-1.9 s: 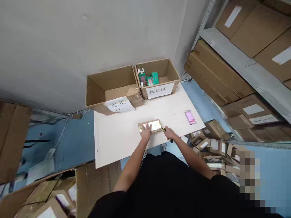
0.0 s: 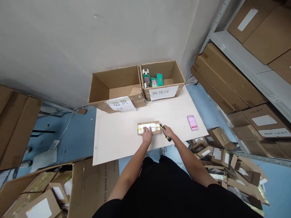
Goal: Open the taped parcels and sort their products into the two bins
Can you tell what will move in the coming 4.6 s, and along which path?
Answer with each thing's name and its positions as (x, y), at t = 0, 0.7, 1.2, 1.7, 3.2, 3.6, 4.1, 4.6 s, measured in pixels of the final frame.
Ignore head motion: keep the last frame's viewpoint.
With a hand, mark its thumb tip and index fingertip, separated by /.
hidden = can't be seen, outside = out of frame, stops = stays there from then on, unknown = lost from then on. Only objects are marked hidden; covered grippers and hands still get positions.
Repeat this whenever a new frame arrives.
small taped cardboard parcel with white padding: (149, 128) (149, 127) (138, 129) (122, 131) (135, 131) stops
yellow and black utility knife: (165, 133) (161, 131) (149, 126) (132, 130) (132, 124) (133, 126) (152, 136) (150, 128)
left hand: (153, 133)/(150, 125) (146, 130)/(143, 124) (137, 136)/(132, 130) (118, 138)/(118, 133) (136, 137)/(132, 125) (136, 137)/(131, 125) (137, 136)/(133, 126) (136, 137)/(138, 128)
right hand: (161, 128)/(162, 129) (155, 128)/(160, 127) (149, 120)/(148, 125) (131, 123)/(130, 127) (130, 125)/(132, 123) (133, 132)/(135, 127) (147, 136)/(149, 135) (146, 126)/(149, 125)

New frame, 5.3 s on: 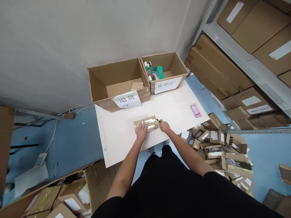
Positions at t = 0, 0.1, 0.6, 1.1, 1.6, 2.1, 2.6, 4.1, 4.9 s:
yellow and black utility knife: (161, 123) (160, 123) (163, 126) (165, 126) (166, 128) (156, 116) (162, 122) (170, 125) (174, 119)
left hand: (147, 130)/(148, 123) (147, 130)/(149, 123) (148, 130)/(149, 123) (147, 131)/(149, 124) (148, 130)/(148, 123) (145, 130)/(144, 126) (147, 130)/(150, 123) (148, 128)/(147, 123) (147, 127)/(141, 124)
right hand: (159, 123)/(160, 123) (159, 123)/(160, 123) (159, 122)/(159, 124) (160, 125)/(162, 125) (162, 124)/(164, 126) (150, 116)/(156, 113) (155, 125)/(160, 120) (168, 120)/(169, 123) (151, 122)/(155, 117)

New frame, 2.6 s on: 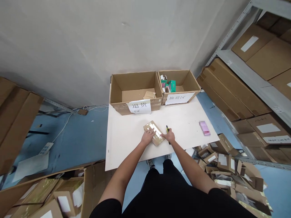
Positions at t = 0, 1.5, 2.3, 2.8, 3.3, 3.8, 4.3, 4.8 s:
yellow and black utility knife: (168, 134) (177, 139) (181, 133) stops
left hand: (153, 139)/(157, 132) (154, 137)/(154, 132) (154, 136)/(148, 132) (148, 135)/(149, 137) (151, 138)/(152, 133) (155, 150)/(155, 148) stops
right hand: (161, 136)/(167, 131) (175, 133)/(176, 136) (158, 132)/(162, 127) (157, 130)/(160, 122) (166, 134)/(169, 126) (162, 138)/(159, 138) (157, 146)/(154, 133) (158, 143)/(154, 133)

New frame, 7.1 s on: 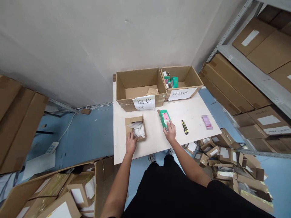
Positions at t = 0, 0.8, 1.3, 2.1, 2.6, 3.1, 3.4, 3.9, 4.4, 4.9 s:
green and pink product box: (165, 119) (162, 124) (166, 125) (167, 126) (166, 127) (165, 128) (168, 127) stops
light green bottle with silver lid: hidden hidden hidden (165, 124) (165, 124) (169, 122) (177, 114) (175, 110) (176, 105) (176, 105)
left hand: (137, 140)/(139, 140) (163, 126)/(161, 122) (164, 130)/(161, 122) (167, 128)/(166, 119) (167, 130)/(167, 121) (167, 131)/(164, 121) (170, 123)/(163, 110) (181, 105)/(165, 90) (184, 100)/(163, 85) (183, 100)/(171, 86)
right hand: (165, 128)/(166, 122) (164, 124)/(163, 121) (168, 130)/(167, 121) (169, 125)/(168, 118) (165, 128)/(165, 123) (170, 122)/(172, 116) (176, 112)/(179, 106) (175, 119)/(173, 101) (175, 117)/(178, 97) (174, 117)/(180, 98)

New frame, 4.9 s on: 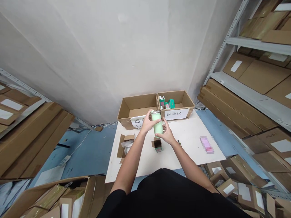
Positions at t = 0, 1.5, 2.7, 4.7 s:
light green bottle with silver lid: (157, 124) (157, 143) hidden hidden
left hand: (160, 119)/(153, 108) (162, 148)/(158, 140) (156, 149)/(159, 142) (160, 105)/(158, 99)
right hand: (156, 134)/(164, 118) (160, 142)/(161, 147) (160, 147)/(163, 141) unknown

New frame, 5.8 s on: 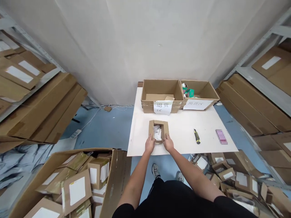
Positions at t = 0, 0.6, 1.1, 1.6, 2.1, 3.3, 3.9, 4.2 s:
small taped cardboard parcel with white padding: (158, 131) (252, 168) outside hidden hidden hidden hidden hidden
flat cardboard parcel with white label: (76, 191) (76, 191) (76, 191) (76, 191) (76, 191) (80, 195) (99, 160) (144, 140)
left hand: (156, 142)/(157, 142) (236, 173)/(238, 173) outside (229, 169)/(237, 164) (126, 192)/(123, 179) unknown
right hand: (163, 143)/(161, 141) (250, 188)/(248, 184) outside (242, 168)/(245, 159) (132, 179)/(125, 168) (91, 181)/(78, 185) (113, 162)/(106, 152) (153, 148)/(152, 137)

